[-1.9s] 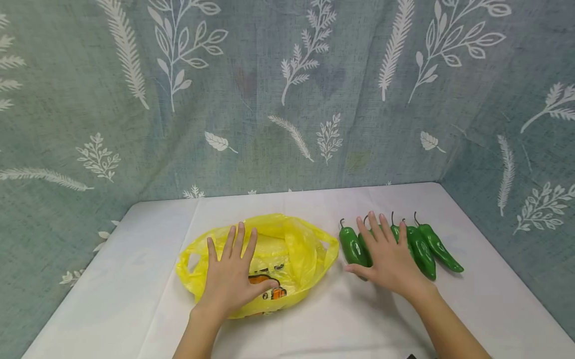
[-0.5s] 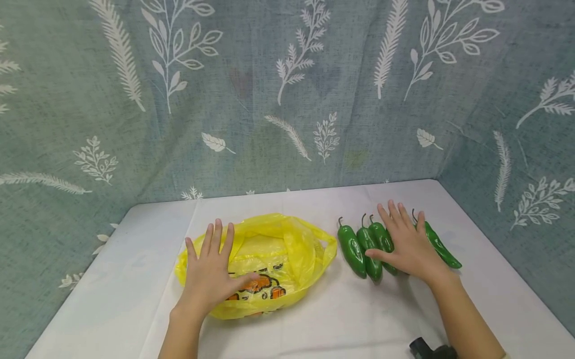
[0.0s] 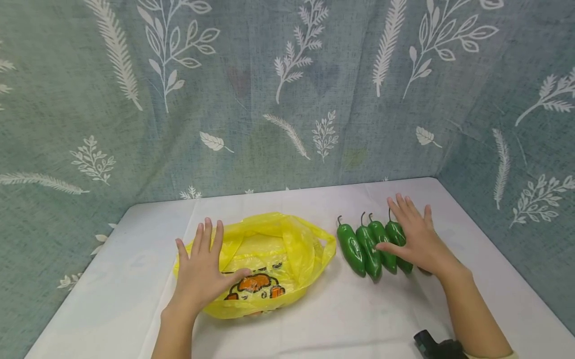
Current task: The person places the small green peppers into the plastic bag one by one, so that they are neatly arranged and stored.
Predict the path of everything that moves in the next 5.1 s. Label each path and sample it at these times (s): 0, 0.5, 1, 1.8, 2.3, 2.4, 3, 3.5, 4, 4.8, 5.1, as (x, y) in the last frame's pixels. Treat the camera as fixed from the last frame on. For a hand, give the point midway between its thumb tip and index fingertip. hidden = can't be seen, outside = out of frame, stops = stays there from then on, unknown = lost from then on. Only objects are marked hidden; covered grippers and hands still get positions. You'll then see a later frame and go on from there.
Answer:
small green pepper: (434, 241) (434, 241) (434, 241) (434, 241) (434, 241) (434, 241) (434, 241) (433, 238) (436, 236) (441, 228) (433, 223)
left hand: (226, 246) (216, 242) (205, 243) (185, 245) (184, 248) (185, 249) (190, 255) (196, 261) unknown
right hand: (371, 222) (382, 217) (396, 213) (421, 211) (424, 218) (425, 220) (421, 227) (415, 230) (418, 233) (427, 224) (422, 220)

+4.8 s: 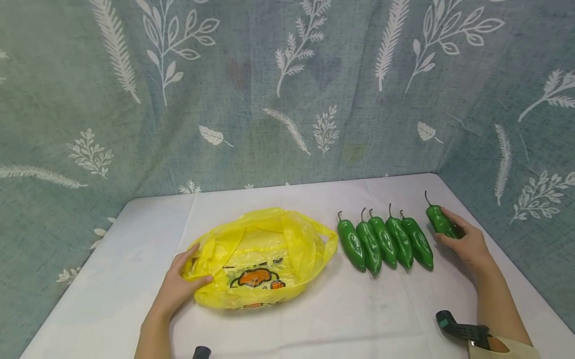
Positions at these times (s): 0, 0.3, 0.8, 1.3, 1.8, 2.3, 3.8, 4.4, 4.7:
small green pepper: (446, 225) (439, 221) (415, 218) (403, 218) (384, 213) (360, 213) (297, 205) (266, 207) (258, 209)
right hand: (427, 220) (422, 216) (400, 213) (389, 215) (369, 214) (345, 214) (282, 207) (254, 209) (246, 211)

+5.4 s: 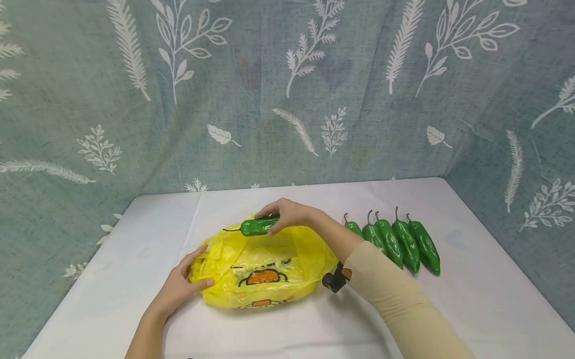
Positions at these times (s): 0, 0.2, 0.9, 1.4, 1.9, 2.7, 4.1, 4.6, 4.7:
right hand: (252, 227) (253, 230) (257, 230) (255, 223) (258, 218) (285, 213) (344, 218) (367, 219) (373, 220)

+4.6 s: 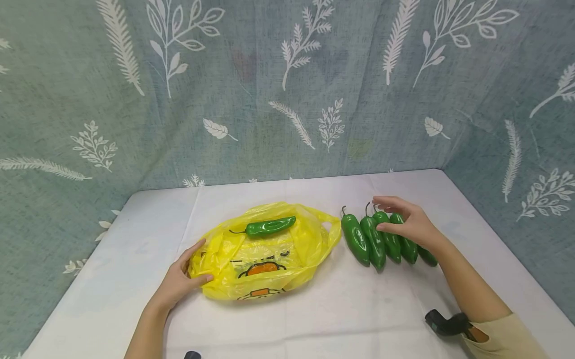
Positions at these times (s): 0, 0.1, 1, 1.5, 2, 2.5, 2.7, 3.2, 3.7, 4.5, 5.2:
small green pepper: (424, 246) (424, 246) (424, 246) (424, 246) (425, 235) (428, 228) (430, 228) (429, 225) (433, 220) (419, 214) (393, 212)
right hand: (364, 213) (370, 213) (406, 217) (407, 222) (409, 224) (410, 225) (412, 226) (413, 223) (416, 217) (401, 212) (375, 209)

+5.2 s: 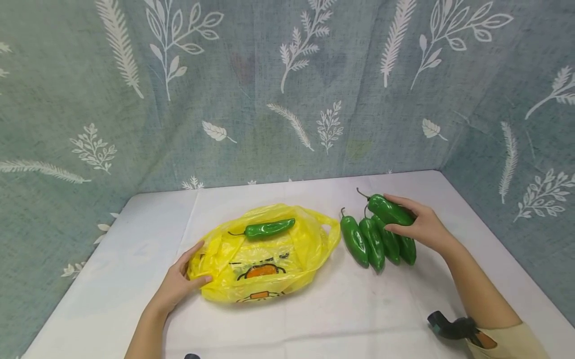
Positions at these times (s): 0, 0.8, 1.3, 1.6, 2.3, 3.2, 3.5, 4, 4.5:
small green pepper: (391, 212) (355, 202) (329, 205) (313, 209) (272, 224) (267, 235) (268, 238) stops
right hand: (374, 211) (337, 202) (311, 206) (296, 210) (262, 225) (255, 237) (255, 240) (257, 239) (259, 236)

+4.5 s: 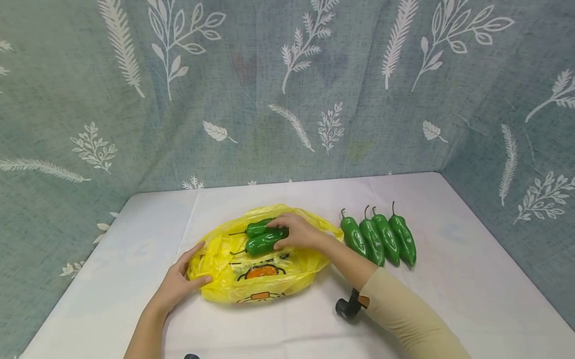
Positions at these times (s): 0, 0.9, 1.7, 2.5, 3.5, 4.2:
right hand: (260, 236) (268, 220) (292, 210) (319, 204) (367, 206) (389, 212)

